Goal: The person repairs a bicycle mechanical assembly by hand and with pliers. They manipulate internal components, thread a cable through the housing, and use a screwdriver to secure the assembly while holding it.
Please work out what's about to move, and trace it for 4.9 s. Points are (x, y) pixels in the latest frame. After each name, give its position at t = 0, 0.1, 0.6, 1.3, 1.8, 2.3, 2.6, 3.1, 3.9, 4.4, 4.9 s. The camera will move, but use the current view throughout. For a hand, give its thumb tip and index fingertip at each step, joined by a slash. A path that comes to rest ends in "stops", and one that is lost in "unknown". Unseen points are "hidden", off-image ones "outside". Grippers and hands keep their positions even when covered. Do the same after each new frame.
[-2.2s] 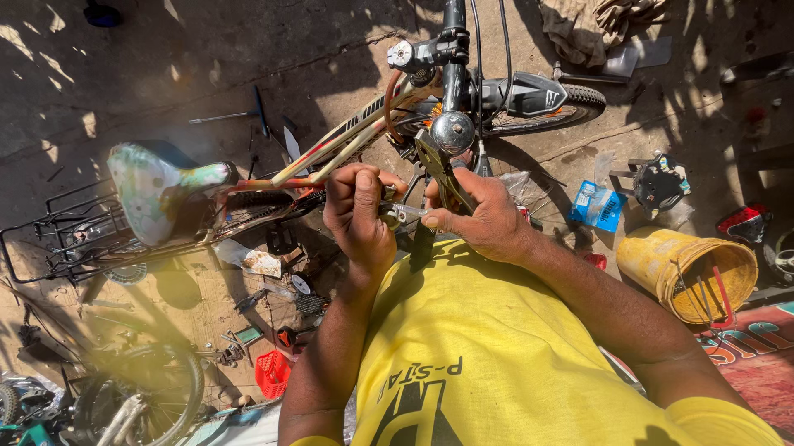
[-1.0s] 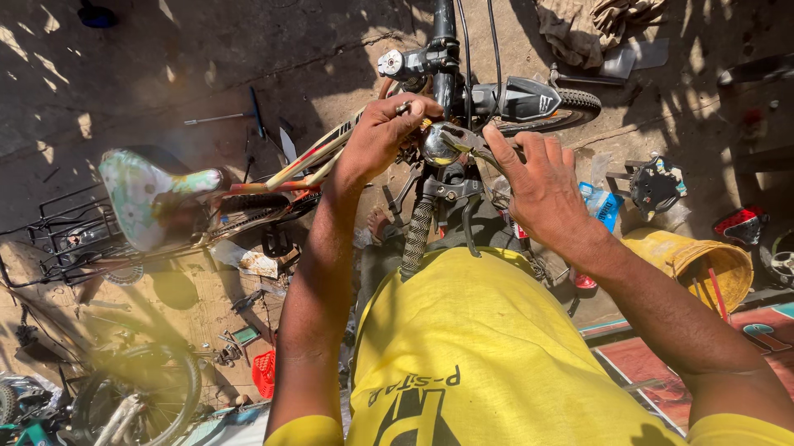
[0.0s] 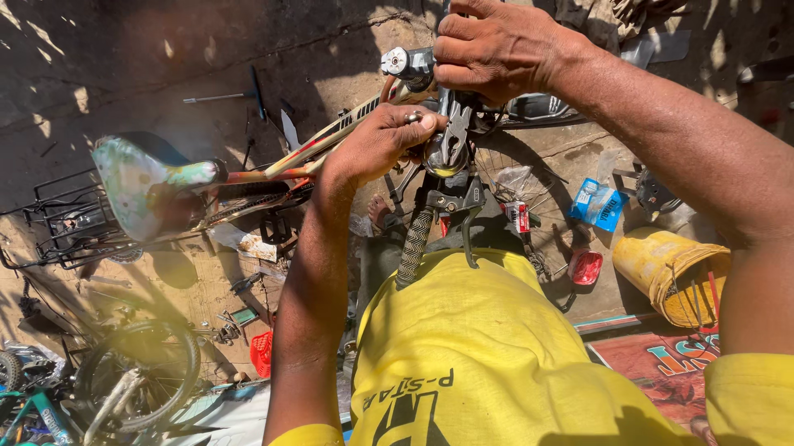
metal pliers: (457, 126) (462, 123) (435, 130) (426, 123) (459, 131) (456, 132) (458, 148) (473, 138) (526, 176) (523, 174) (498, 135)
chrome bell dome: (445, 156) (445, 156) (445, 156) (445, 156) (445, 156) (445, 156) (445, 156) (445, 156) (458, 153) (461, 133) (456, 132)
small screwdriver: (413, 119) (412, 126) hidden hidden (418, 117) (415, 109) (418, 112) (419, 126) (420, 133) (405, 132) (407, 134)
left hand: (437, 118)/(449, 127) (438, 128)/(449, 131) (441, 126)/(455, 118) (402, 127)/(409, 138) (439, 118)/(451, 115) (435, 111)/(448, 110) (438, 116)/(452, 113) (440, 129)/(456, 115) (440, 133)/(456, 119) (425, 127)/(440, 113) (429, 130)/(441, 120)
right hand: (467, 72)/(460, 68) (479, 74)/(469, 61) (467, 149)/(459, 132) (444, 152)/(431, 113) (440, 146)/(458, 131) (448, 152)/(448, 125) (472, 160)/(448, 138) (452, 150)/(467, 133) (467, 134)/(464, 117) (461, 150)/(470, 122) (449, 156)/(454, 114)

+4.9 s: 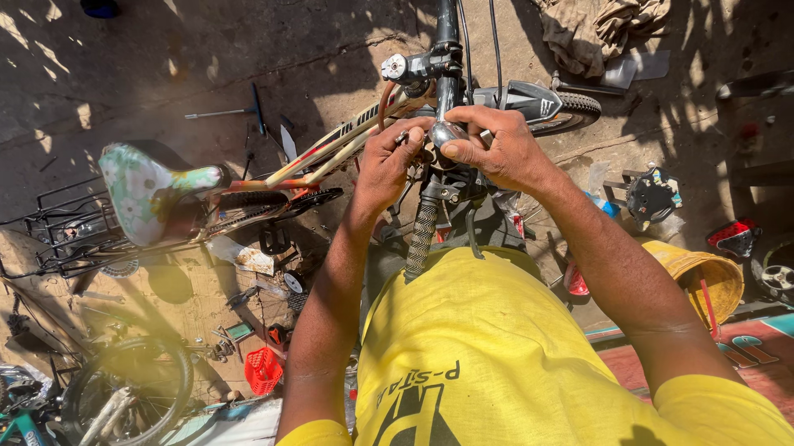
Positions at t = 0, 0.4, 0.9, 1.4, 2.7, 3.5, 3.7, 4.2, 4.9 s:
metal pliers: (488, 140) (483, 136) hidden hidden (520, 172) (492, 146) (491, 143) (484, 155) hidden
chrome bell dome: (447, 135) (450, 133) (450, 130) (449, 132) (398, 112) (407, 109) stops
small screwdriver: (401, 139) (402, 147) (404, 160) (400, 150) (376, 120) (385, 120) (386, 120) (389, 116) (394, 120)
left hand: (421, 135)/(434, 126) (421, 139)/(430, 127) (421, 147)/(420, 130) (420, 139)/(420, 122) (394, 104)/(404, 97) (401, 105)/(411, 98) (403, 103)/(414, 98) stops
right hand: (441, 160)/(446, 121) (446, 143)/(447, 125) (452, 135)/(456, 123) (455, 138)/(458, 110) (497, 131)/(485, 129) (454, 145)/(450, 140) stops

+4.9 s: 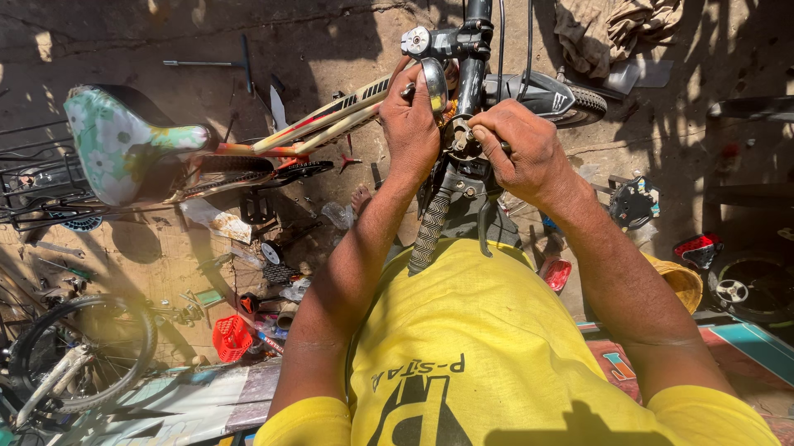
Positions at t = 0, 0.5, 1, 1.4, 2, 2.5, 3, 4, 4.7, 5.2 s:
chrome bell dome: (433, 85) (431, 87) (428, 85) (430, 85) (433, 84) (433, 86) (431, 87) hidden (95, 158) (92, 160)
small screwdriver: (407, 93) (404, 93) (402, 91) (403, 93) (406, 91) (406, 93) (404, 93) (428, 162) hidden hidden
left hand: (424, 77)/(436, 69) (422, 77)/(433, 68) (420, 77)/(431, 69) (421, 76)/(434, 68) (424, 76)/(435, 68) (426, 77)/(437, 70) (422, 77)/(431, 66) (462, 139)/(457, 132) (82, 160)/(84, 169) (80, 160)/(98, 169)
right hand: (474, 134)/(473, 125) (457, 128)/(486, 136) (458, 139)/(461, 121) (484, 135)/(468, 121) (480, 140)/(474, 130) (468, 146)/(473, 129) (461, 144)/(478, 129) (484, 179)/(485, 143) (467, 198)/(472, 171) (463, 196)/(468, 157)

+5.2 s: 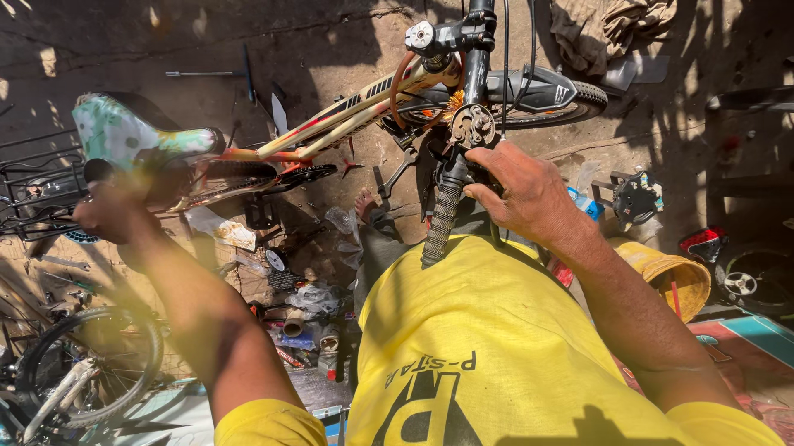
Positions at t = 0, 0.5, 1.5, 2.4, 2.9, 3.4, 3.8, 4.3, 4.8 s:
metal pliers: hidden hidden (543, 228) (588, 213) (607, 189) (564, 214) (554, 215) (545, 206) (510, 280)
chrome bell dome: (99, 173) (135, 163) stops
loose round bell mechanism: hidden (213, 211) (522, 161) (515, 165) (533, 167) (522, 214) (508, 204) (516, 197) (520, 199)
cream and red bicycle: (335, 124) (345, 126) (402, 107) stops
left hand: (87, 174)/(104, 183) (160, 180)/(186, 176) (481, 139)/(525, 130) (478, 132)/(526, 125) (500, 141)/(541, 133) (515, 163)/(546, 181) (500, 154)/(521, 179) (507, 151)/(526, 174) (511, 151)/(529, 178)
right hand: (467, 194)/(472, 155) (471, 189)/(478, 159) (547, 147)/(526, 168) (612, 162)/(588, 162) (565, 221)/(570, 189) (542, 227)/(547, 183) (512, 222)/(542, 194) (508, 214)/(539, 191) (517, 262)/(517, 240)

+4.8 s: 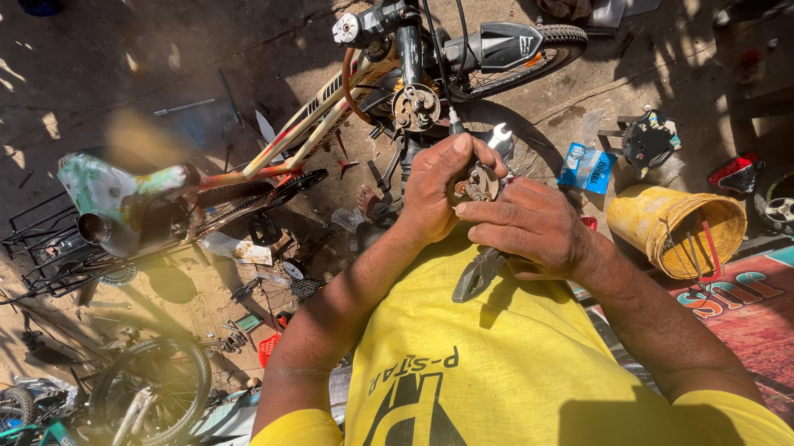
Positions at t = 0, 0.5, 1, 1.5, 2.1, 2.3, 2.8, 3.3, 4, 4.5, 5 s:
metal pliers: (481, 270) (573, 165) (561, 177) (521, 199) (552, 140) (558, 185) (635, 171) (607, 112) (609, 77) (634, 122) (609, 108)
loose round bell mechanism: (478, 186) (462, 201) (461, 209) (477, 189) (479, 183) (476, 180) (480, 185) (477, 188) (535, 233) (481, 162) (486, 165)
small silver wrench: (499, 139) (512, 156) (520, 166) (491, 136) (502, 143) (493, 136) (501, 148) (506, 167) (515, 165) (522, 163) (523, 175)
left hand: (457, 140)/(485, 162) (448, 138)/(483, 176) (451, 142)/(487, 186) (472, 144)/(486, 163) (464, 137)/(493, 156) (459, 133)/(488, 150) (460, 130)/(504, 127) (462, 126)/(492, 168) (525, 165)/(536, 200) (467, 130)/(498, 143) (475, 136)/(502, 139)
right hand: (489, 249)/(478, 230) (544, 209)/(540, 170) (531, 216)/(534, 177) (488, 212)/(504, 174) (515, 187)/(522, 147) (552, 251)/(538, 207) (598, 224)/(587, 180) (516, 172)/(527, 141) (512, 123)/(522, 107) (536, 172)/(552, 132) (531, 163)/(538, 136)

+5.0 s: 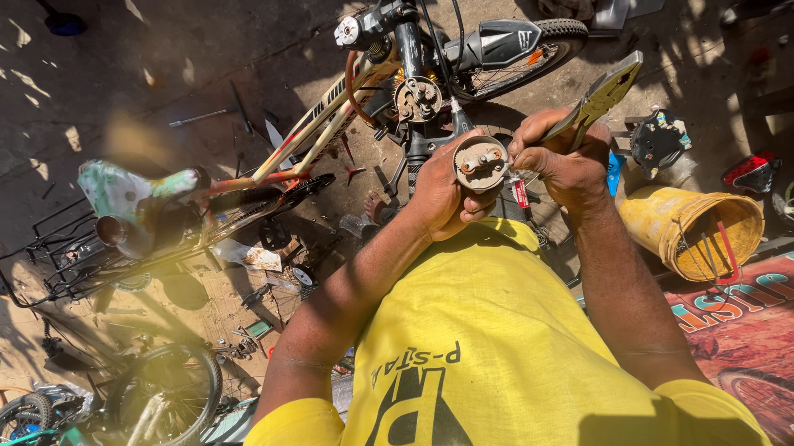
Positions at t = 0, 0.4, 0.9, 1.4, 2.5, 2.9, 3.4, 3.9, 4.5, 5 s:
metal pliers: (597, 104) (579, 113) (591, 102) (556, 65) (512, 82) (509, 130) (482, 143) (475, 145) (470, 142) (470, 142)
loose round bell mechanism: (480, 164) (474, 162) (478, 171) (463, 150) (364, 192) (361, 198) hidden hidden hidden hidden
small silver wrench: (516, 172) (508, 167) (515, 165) (502, 155) (485, 151) hidden hidden hidden hidden hidden
cream and red bicycle: (310, 134) (310, 134) (310, 134) (310, 134) (305, 142) (307, 154) (312, 157) (308, 155) (300, 146) (302, 139)
left hand: (468, 135)/(495, 138) (462, 132)/(490, 145) (463, 137)/(491, 148) (452, 135)/(475, 143) (339, 158)/(373, 163) (332, 172)/(362, 170) (404, 181)/(382, 125) (391, 185)/(383, 132) (382, 130)/(372, 126) (386, 138)/(376, 138)
right hand: (523, 159)/(529, 134) (516, 171)/(525, 143) (528, 176)/(535, 136) (502, 138)/(511, 107) (474, 141)/(482, 125) (460, 175)/(471, 161) (445, 183)/(454, 171) (440, 188)/(450, 176) stops

